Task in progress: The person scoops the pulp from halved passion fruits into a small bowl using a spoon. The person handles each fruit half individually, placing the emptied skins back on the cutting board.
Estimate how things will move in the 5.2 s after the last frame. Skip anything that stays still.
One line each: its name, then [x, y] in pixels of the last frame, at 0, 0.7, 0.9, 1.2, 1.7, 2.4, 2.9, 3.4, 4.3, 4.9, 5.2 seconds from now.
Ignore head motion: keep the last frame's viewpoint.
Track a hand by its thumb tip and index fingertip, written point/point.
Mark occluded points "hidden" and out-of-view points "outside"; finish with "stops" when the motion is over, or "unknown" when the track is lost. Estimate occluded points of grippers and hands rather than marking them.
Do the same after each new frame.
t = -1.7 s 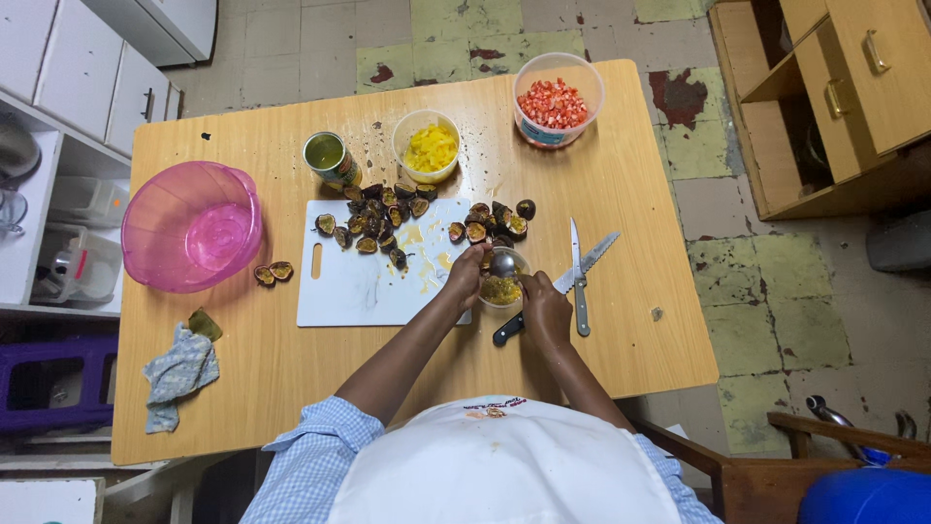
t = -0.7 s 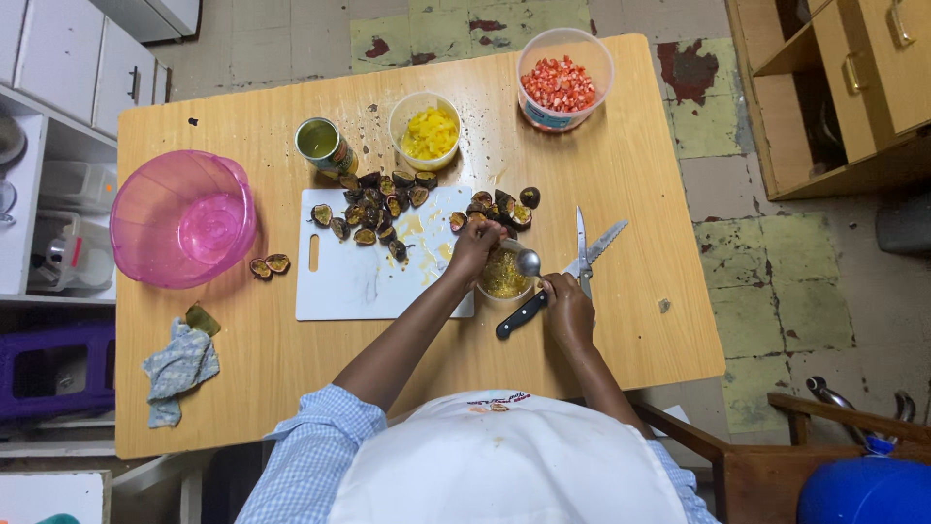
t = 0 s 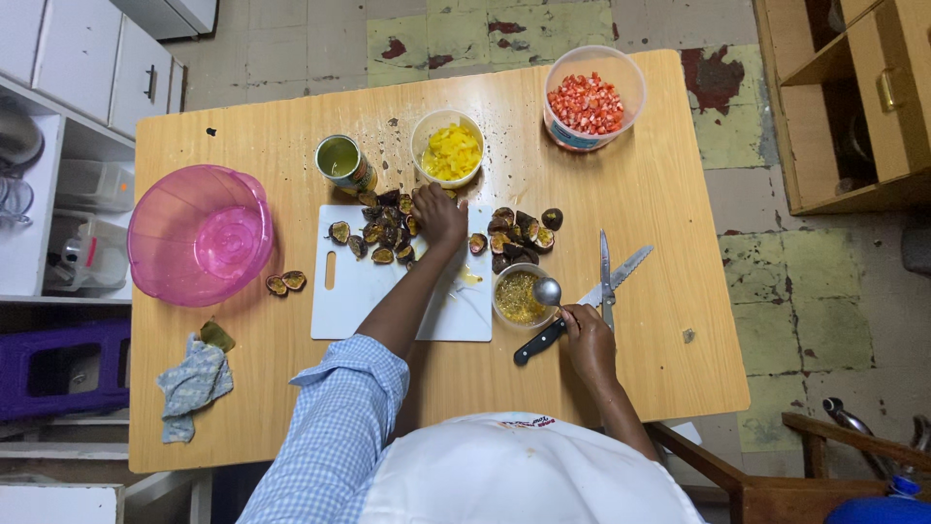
metal spoon: [550, 294] [535, 280] [545, 275] [540, 283] [541, 293] [535, 302] [534, 295] [539, 293] [544, 290] [549, 291] [552, 287]
passion fruit half: [447, 196] [496, 243] [515, 263] [518, 275] [524, 284] [527, 287] [522, 284] [513, 279] [516, 291] stops
left hand: [463, 204]/[440, 186] [507, 257]/[491, 223] [525, 282]/[516, 238] [508, 269]/[524, 253] [515, 273]/[533, 263] [520, 271]/[537, 270] [520, 262]/[535, 266] [505, 254]/[519, 255] [521, 267]/[524, 273] stops
right hand: [567, 311]/[560, 312] [551, 297]/[545, 295] [558, 293]/[550, 292] [557, 302]/[551, 302] [555, 310]/[549, 313] [546, 311]/[533, 317] [546, 308]/[539, 318] [553, 307]/[549, 313] [557, 304]/[548, 312] stops

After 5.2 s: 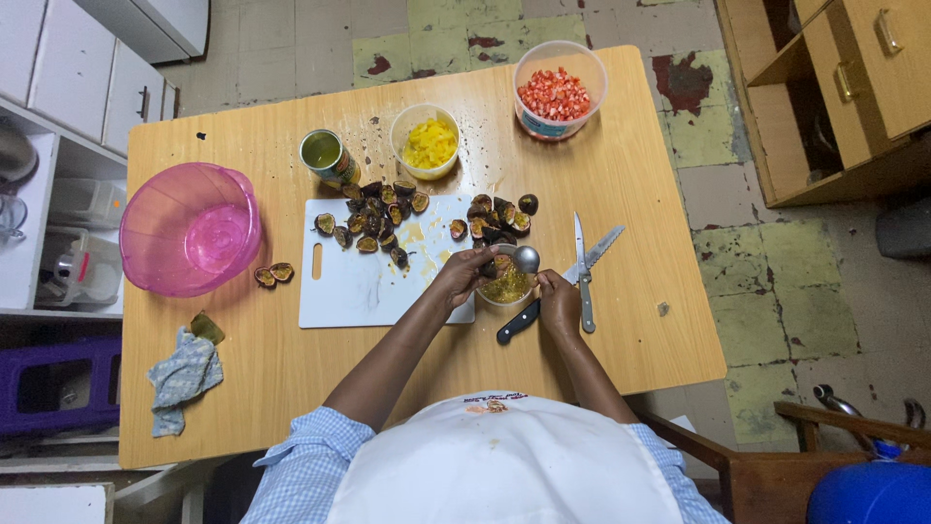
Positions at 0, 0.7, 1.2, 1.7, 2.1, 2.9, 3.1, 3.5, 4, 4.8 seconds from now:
metal spoon: [528, 263] [533, 266] [515, 276] [514, 267] [509, 261] [531, 267] [532, 273] [528, 280] [530, 278] [516, 269]
passion fruit half: [499, 265] [505, 260] [501, 261] [494, 252] [488, 259] [495, 249] [493, 257] [493, 210] hidden hidden
passion fruit half: [419, 202] [419, 202] [419, 202] [419, 202] [419, 202] [419, 202] [419, 202] [419, 202] [427, 201] [461, 237]
left hand: [500, 248]/[503, 253] [501, 245]/[501, 246] [507, 250]/[501, 249] [481, 231]/[496, 229] [480, 236]/[499, 236] [491, 239]/[491, 238] [493, 241]/[492, 240] [502, 203]/[488, 200] [434, 210]/[437, 202] [473, 234]/[472, 229]
right hand: [539, 278]/[531, 285] [544, 280]/[535, 286] [519, 284]/[513, 288] [518, 277]/[511, 281] [523, 274]/[519, 271] [543, 276]/[534, 278] [545, 281]/[531, 282] [545, 288]/[529, 289] [546, 289]/[533, 290] [523, 284]/[518, 275]

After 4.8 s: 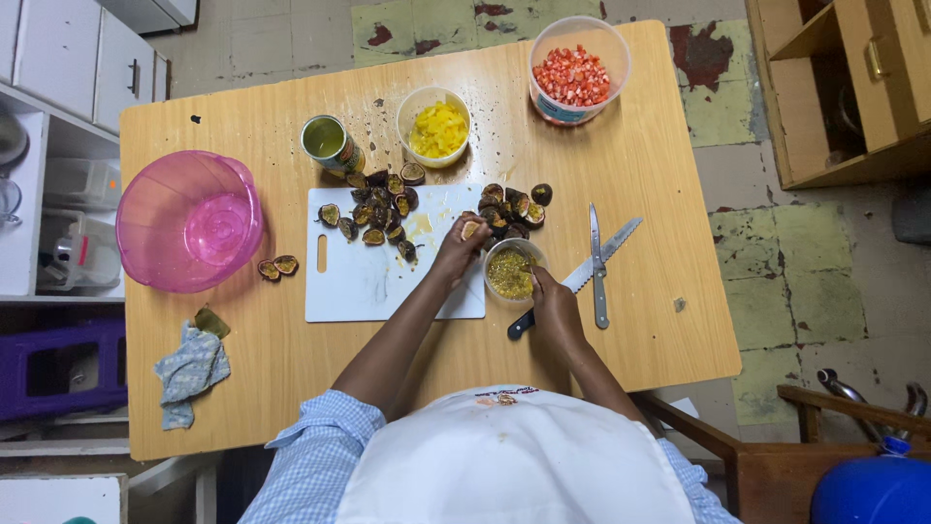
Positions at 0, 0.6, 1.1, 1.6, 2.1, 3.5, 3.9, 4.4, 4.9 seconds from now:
metal spoon: [529, 265] [512, 266] [516, 276] [535, 273] [533, 265] [516, 242] [501, 245] [509, 270] [514, 272]
passion fruit half: [471, 230] [500, 254] [507, 263] [485, 255] [494, 233] hidden hidden hidden hidden
passion fruit half: [413, 173] [413, 173] [413, 173] [413, 173] [413, 173] [466, 234] [488, 241] [503, 256] [501, 254]
left hand: [483, 225]/[482, 220] [490, 246]/[511, 242] [507, 247]/[522, 246] [464, 231]/[496, 232] [492, 223]/[501, 219] [478, 226]/[467, 220] [478, 228]/[497, 228] [496, 242]/[516, 242] [502, 231]/[511, 237]
right hand: [536, 281]/[531, 271] [521, 277]/[511, 277] [522, 290]/[512, 291] [544, 291]/[535, 287] [543, 284]/[533, 277] [534, 287]/[527, 265] [523, 288]/[516, 257] [517, 284]/[507, 278] [524, 289]/[510, 282]

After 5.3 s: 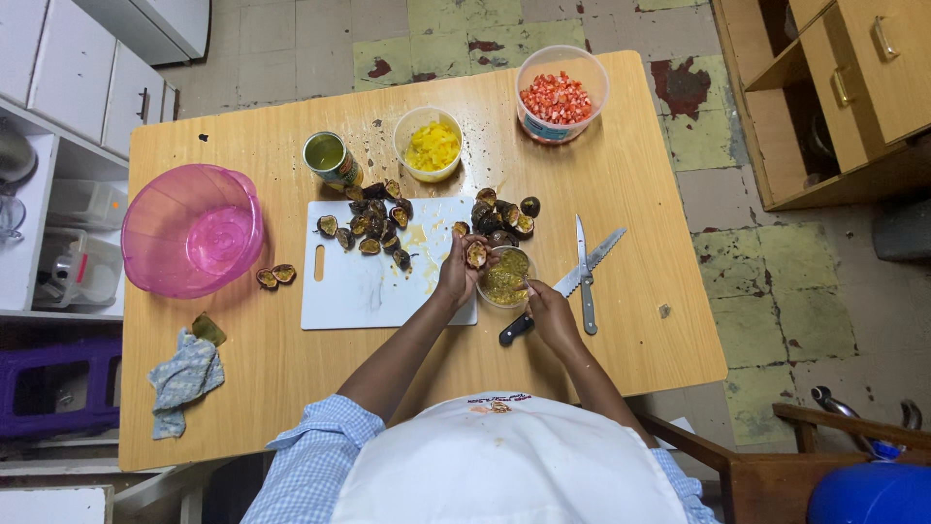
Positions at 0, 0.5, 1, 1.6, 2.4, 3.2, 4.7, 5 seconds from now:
metal spoon: [518, 269] [521, 273] [526, 267] [516, 269] [493, 241] [507, 261] [520, 271] [522, 277]
passion fruit half: [476, 255] [461, 233] [478, 203] [459, 204] stops
passion fruit half: hidden hidden hidden [396, 206] [475, 240] [488, 249] [488, 260] [483, 208]
left hand: [459, 230]/[486, 237] [452, 221]/[460, 223] [491, 205]/[493, 197] [413, 220]/[414, 205] [463, 227]/[474, 221] [477, 228]/[493, 227] [494, 242]/[498, 247] [486, 205]/[491, 203]
right hand: [527, 291]/[517, 286] [535, 292]/[528, 279] [545, 296]/[537, 283] [535, 294]/[526, 285] [515, 278]/[508, 256] [516, 281]/[506, 273] [542, 291]/[536, 284] [539, 295]/[535, 290]

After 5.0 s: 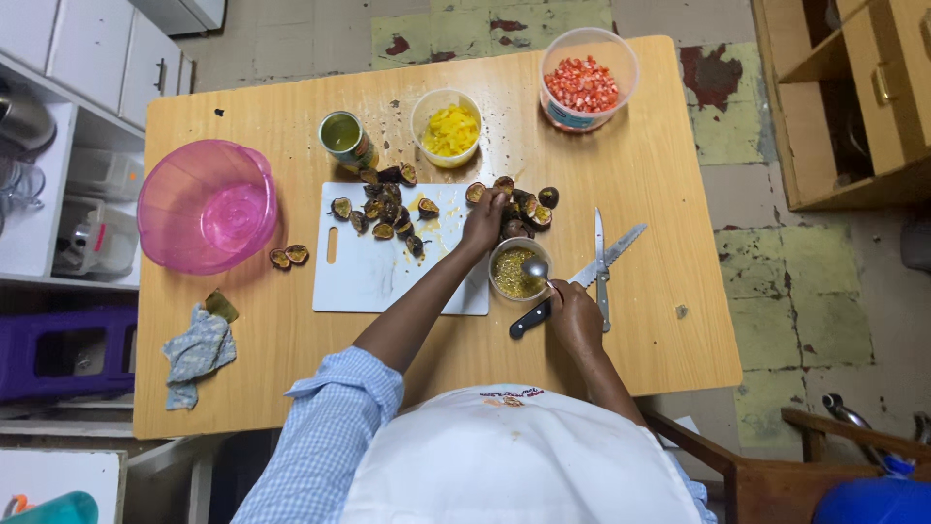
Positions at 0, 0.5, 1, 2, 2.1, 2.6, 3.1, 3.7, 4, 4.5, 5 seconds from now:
metal spoon: [537, 272] [529, 272] [513, 249] [515, 267] [515, 271] [533, 260] [541, 270] [538, 266] [547, 256] [551, 252] [544, 281]
passion fruit half: [428, 208] [431, 213] [493, 240] [504, 250] [503, 254] [487, 248] [492, 201] hidden hidden hidden hidden
passion fruit half: [407, 173] [407, 173] [407, 173] [407, 173] [407, 173] [407, 173] [407, 173] [424, 175] [433, 175] [477, 234] [499, 255]
left hand: [504, 197]/[509, 194] [431, 220]/[426, 201] [498, 253]/[501, 229] [509, 240]/[515, 245] [509, 239]/[515, 244] [478, 218]/[500, 238] [499, 200]/[492, 191] [423, 184]/[421, 162] [435, 191]/[428, 176] [487, 252]/[485, 225] [494, 248]/[507, 239]
right hand: [553, 291]/[550, 286] [547, 294]/[543, 287] [532, 274]/[526, 261] [528, 287]/[516, 284] [529, 289]/[514, 286] [546, 285]/[535, 279] [557, 292]/[547, 286] [558, 291]/[548, 287] [563, 285]/[552, 278] [568, 280]/[558, 275] [565, 299]/[559, 298]

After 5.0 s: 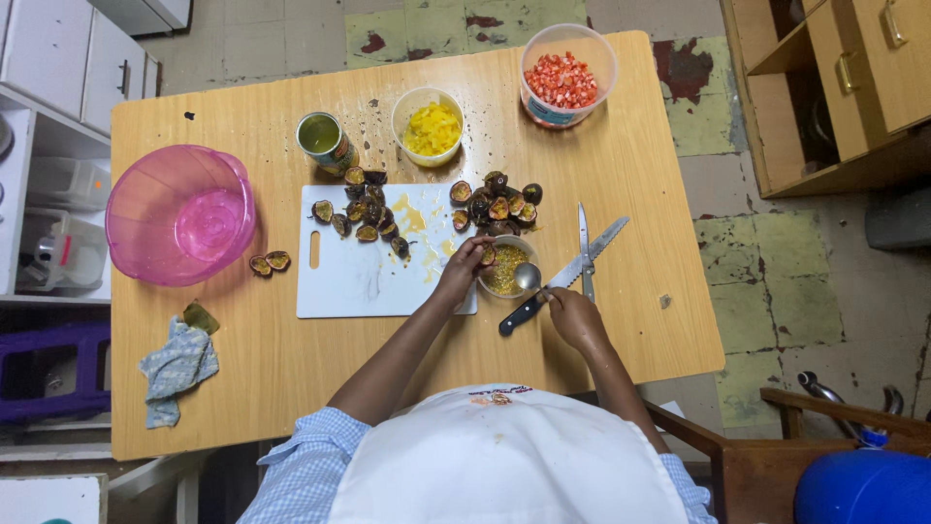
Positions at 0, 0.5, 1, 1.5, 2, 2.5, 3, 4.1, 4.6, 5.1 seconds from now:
metal spoon: [531, 278] [511, 259] [510, 261] [516, 272] [528, 268] [527, 270] [516, 266] [502, 254] [517, 257] [506, 260]
passion fruit half: [486, 255] [499, 256] [499, 257] [492, 256] [474, 203] hidden hidden hidden hidden hidden
passion fruit half: hidden hidden hidden hidden hidden hidden [396, 205] [492, 244] [487, 247] [491, 256]
left hand: [480, 247]/[492, 237] [492, 244]/[504, 238] [491, 238]/[507, 237] [479, 231]/[494, 238] [477, 205]/[475, 191] [448, 202]/[445, 193] [412, 212]/[411, 204] [491, 231]/[502, 227] [476, 228]/[495, 227] [485, 235]/[501, 234]
right hand: [552, 295]/[546, 294] [532, 295]/[525, 276] [523, 286]/[510, 281] [531, 287]/[516, 282] [548, 298]/[536, 284] [548, 299]/[540, 287] [537, 296]/[529, 283] [515, 279]/[505, 269] [535, 285]/[527, 273] [528, 279]/[522, 273]

